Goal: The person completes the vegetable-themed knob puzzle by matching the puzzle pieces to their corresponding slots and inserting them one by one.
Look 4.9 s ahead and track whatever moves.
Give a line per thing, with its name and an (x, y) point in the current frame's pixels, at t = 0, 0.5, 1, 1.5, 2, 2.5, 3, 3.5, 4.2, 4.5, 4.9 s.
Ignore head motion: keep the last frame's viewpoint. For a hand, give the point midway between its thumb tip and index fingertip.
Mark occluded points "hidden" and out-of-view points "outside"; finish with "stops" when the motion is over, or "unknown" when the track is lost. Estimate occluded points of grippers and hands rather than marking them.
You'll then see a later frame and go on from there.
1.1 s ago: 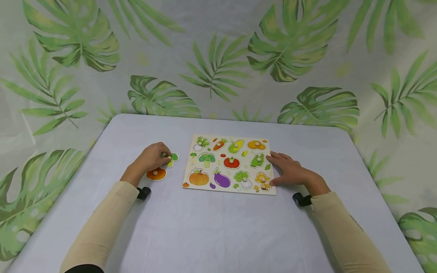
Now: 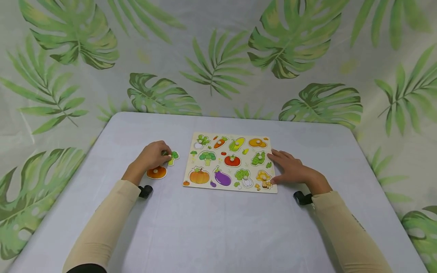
green broccoli puzzle piece: (171, 157) (176, 156) (182, 147) (191, 149) (202, 153) (205, 157) stops
left hand: (175, 156) (178, 154) (185, 147) (194, 148) (204, 153) (209, 157) stops

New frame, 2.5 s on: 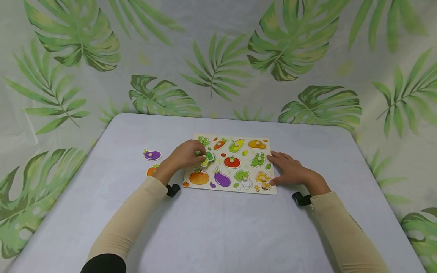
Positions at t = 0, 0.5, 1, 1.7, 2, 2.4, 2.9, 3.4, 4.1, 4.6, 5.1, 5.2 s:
left hand: (209, 158) (209, 159) (209, 158) (212, 158) (211, 159) (211, 159) (206, 159) (175, 157) (164, 161) (164, 169) (162, 172) (162, 172)

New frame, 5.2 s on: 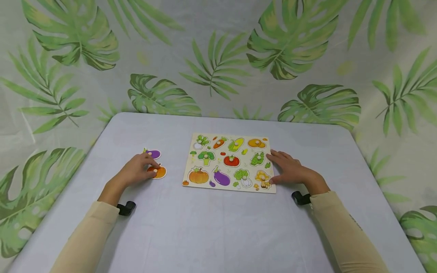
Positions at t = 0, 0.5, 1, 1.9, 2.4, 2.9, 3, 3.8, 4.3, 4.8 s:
orange pumpkin puzzle piece: (157, 172) (157, 172) (165, 167) (188, 167) (196, 173) (197, 175) stops
left hand: (162, 172) (161, 172) (168, 166) (192, 166) (200, 171) (200, 174) stops

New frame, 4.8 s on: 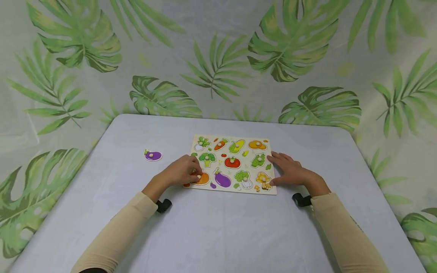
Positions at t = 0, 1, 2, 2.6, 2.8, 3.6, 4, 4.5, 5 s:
purple eggplant puzzle piece: (153, 155) (153, 155) (153, 155) (153, 155) (153, 155) (155, 153) (162, 152) (179, 155) (198, 171)
left hand: (204, 177) (171, 152) (160, 154) (155, 155) (155, 155) (157, 154) (164, 152) (181, 155) (201, 171)

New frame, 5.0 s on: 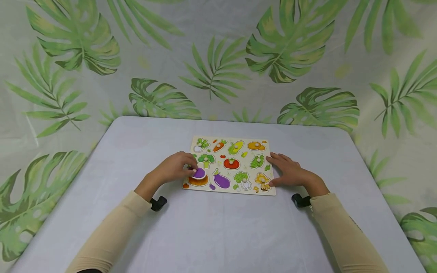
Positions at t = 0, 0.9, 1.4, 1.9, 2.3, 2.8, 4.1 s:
purple eggplant puzzle piece: (197, 172) (212, 183) (214, 186) (217, 183) (219, 180) stops
left hand: (200, 172) (214, 182) (217, 184) (219, 181) (222, 178) (221, 178) (225, 180)

